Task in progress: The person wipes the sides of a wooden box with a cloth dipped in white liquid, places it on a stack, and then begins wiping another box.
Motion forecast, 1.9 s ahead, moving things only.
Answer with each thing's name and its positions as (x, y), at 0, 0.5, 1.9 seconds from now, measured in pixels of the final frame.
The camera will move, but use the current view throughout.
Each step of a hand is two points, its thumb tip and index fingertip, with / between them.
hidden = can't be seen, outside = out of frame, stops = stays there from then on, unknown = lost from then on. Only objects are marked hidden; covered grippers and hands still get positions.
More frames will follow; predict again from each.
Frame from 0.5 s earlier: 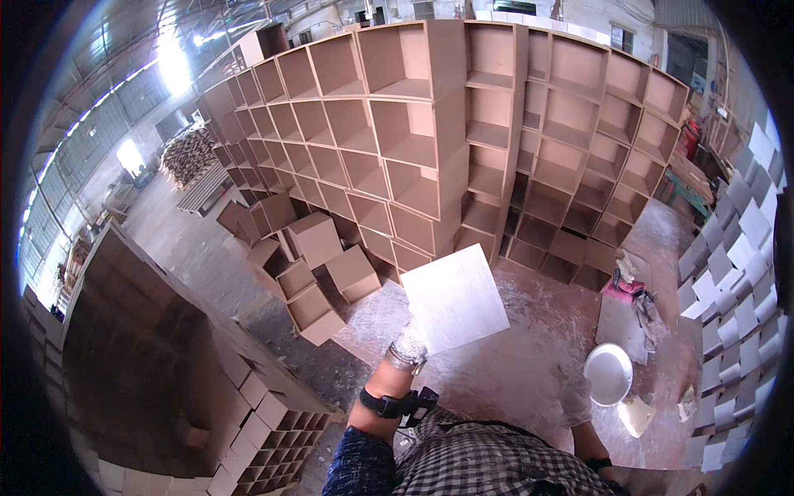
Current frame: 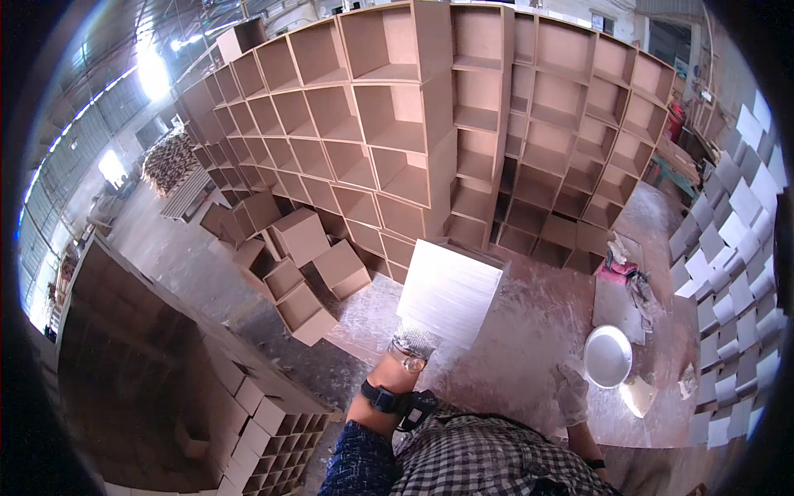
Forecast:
cream wiping cloth: (638, 396) (638, 396) (634, 376)
right hand: (560, 373)/(557, 373) (559, 368)/(559, 363) (622, 388)/(635, 372)

